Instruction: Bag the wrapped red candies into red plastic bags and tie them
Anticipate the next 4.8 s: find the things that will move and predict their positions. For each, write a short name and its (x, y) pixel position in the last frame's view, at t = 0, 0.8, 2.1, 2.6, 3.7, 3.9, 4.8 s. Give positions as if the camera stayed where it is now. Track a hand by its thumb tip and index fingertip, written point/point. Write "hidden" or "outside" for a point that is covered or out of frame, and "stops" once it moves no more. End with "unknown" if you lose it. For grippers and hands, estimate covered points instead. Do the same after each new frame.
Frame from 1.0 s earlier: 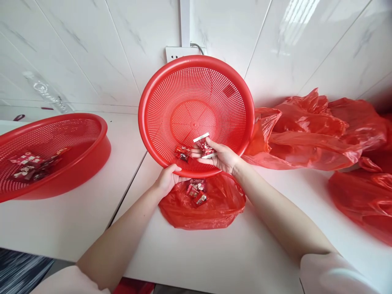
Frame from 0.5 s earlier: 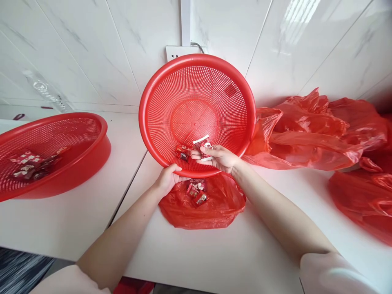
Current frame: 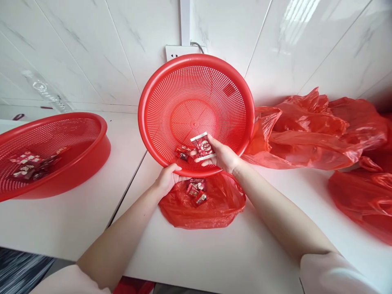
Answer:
large red colander basket: (196, 116) (201, 116) (202, 115) (206, 114) (207, 113) (207, 113) (198, 114)
red candy packet with white ends: (203, 148) (195, 200) stops
dark red foil candy: (182, 154) (186, 159) (197, 186) stops
red patterned wrapped candy: (185, 149) (185, 149) (185, 149) (196, 151) (207, 152) (206, 151) (205, 181)
left hand: (182, 168)/(189, 162) (183, 170)/(191, 164) (183, 169)/(192, 164) (184, 171)/(189, 172) (184, 171)/(192, 170) (184, 171)/(193, 169) (182, 169)/(192, 163)
right hand: (207, 136)/(193, 147) (190, 168)/(184, 158) (196, 160)/(193, 165) (196, 158)/(194, 156) (203, 142)/(207, 156) (200, 147)/(207, 154) (198, 172)/(204, 181)

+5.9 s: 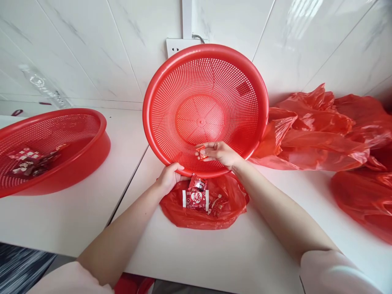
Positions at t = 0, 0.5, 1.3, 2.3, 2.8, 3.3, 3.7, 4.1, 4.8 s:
large red colander basket: (205, 111) (198, 114) (179, 80) outside (165, 31) (7, 188) (42, 151) (43, 145) (43, 145)
red colander basket: (50, 151) (50, 151) (50, 151) (90, 131) (176, 148) (182, 119) stops
red plastic bag: (205, 204) (205, 204) (205, 204) (205, 204) (205, 204) (205, 204) (205, 204) (205, 204) (204, 195)
small orange-red candy: (202, 153) (209, 195) stops
left hand: (184, 168)/(194, 162) (183, 166)/(191, 163) (168, 159)/(177, 156) (114, 151)/(97, 143) (176, 157)/(171, 147) unknown
right hand: (201, 153)/(197, 149) (205, 177)/(205, 181) (223, 145)/(227, 126) (302, 104)/(336, 76) (239, 134)/(254, 114) (113, 190)/(113, 177) (90, 176)/(87, 145) (193, 209)/(181, 197) (251, 185)/(248, 183)

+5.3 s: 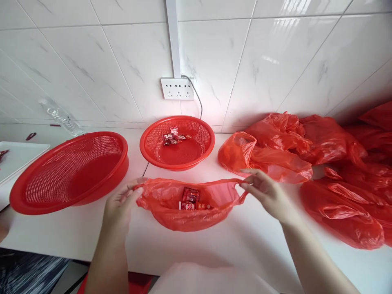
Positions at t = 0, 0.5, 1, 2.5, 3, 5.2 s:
red plastic bag: (191, 204) (207, 180) (190, 196) (203, 187) (201, 170) outside
left hand: (142, 188)/(142, 187) (185, 175)/(181, 133) (201, 159)/(199, 175) (192, 169)/(190, 168) (164, 150)/(153, 168) unknown
right hand: (244, 184)/(242, 174) (241, 149)/(241, 140) (207, 165)/(204, 160) (222, 174)/(225, 178) (250, 150)/(254, 169) (387, 172)/outside

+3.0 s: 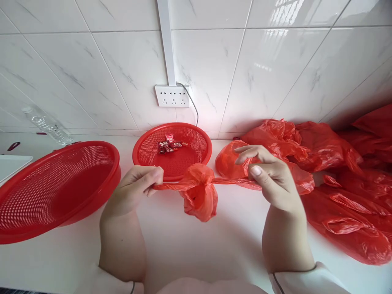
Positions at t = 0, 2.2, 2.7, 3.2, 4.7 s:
red plastic bag: (200, 192) outside outside hidden hidden
red plastic bag: hidden (262, 171) (262, 171) (250, 159) (183, 157)
right hand: (253, 169)/(258, 188) (388, 181)/outside (270, 176)/(268, 174) (239, 154)/(244, 153) (230, 174)/(230, 160)

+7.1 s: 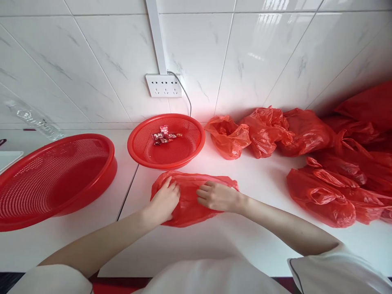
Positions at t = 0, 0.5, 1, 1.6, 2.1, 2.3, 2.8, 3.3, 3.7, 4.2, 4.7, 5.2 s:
red colander basket: (167, 141) (167, 141) (167, 141) (167, 141) (169, 130) (172, 129) (176, 130) (173, 132) (172, 131) (180, 132) (175, 130) (175, 130)
dark red candy with white face print: hidden hidden hidden hidden (172, 120) (172, 120) (185, 163) (193, 165) (193, 184) stops
small orange-red candy: (179, 136) (179, 136) (179, 136) (179, 136) (179, 136) (179, 136) hidden hidden hidden (189, 166) (191, 157) (189, 164)
left hand: (171, 213)/(181, 193) (178, 211)/(183, 184) (174, 210)/(179, 184) (159, 161)/(165, 164) (167, 173)/(170, 171) (170, 175)/(174, 172) (173, 176)/(178, 171) stops
right hand: (206, 200)/(203, 202) (204, 203)/(194, 188) (213, 206)/(199, 180) (196, 179)/(187, 166) (202, 166)/(196, 160) (204, 161)/(199, 156) (186, 181)/(183, 162) (188, 159)/(191, 167) (186, 179)/(192, 181) (190, 171)/(188, 163) (191, 158)/(186, 158) (189, 165)/(185, 165)

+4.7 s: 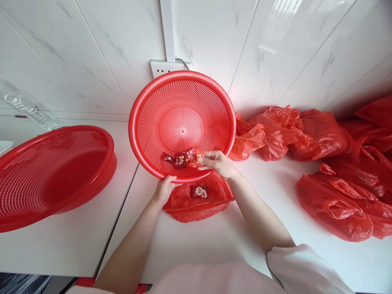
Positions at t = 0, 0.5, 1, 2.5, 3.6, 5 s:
red colander basket: (182, 127) (182, 127) (187, 127) (184, 127) (182, 129) (193, 131)
small orange-red candy: (198, 158) (197, 165) (190, 193) stops
pink and red candy packet: (190, 154) (190, 154) (190, 154) (190, 154) (200, 151) (190, 169)
right hand: (200, 160)/(194, 159) (198, 168)/(193, 166) (192, 175)/(189, 164) (198, 166)/(197, 167) (207, 154)/(204, 150) (193, 174)/(190, 165)

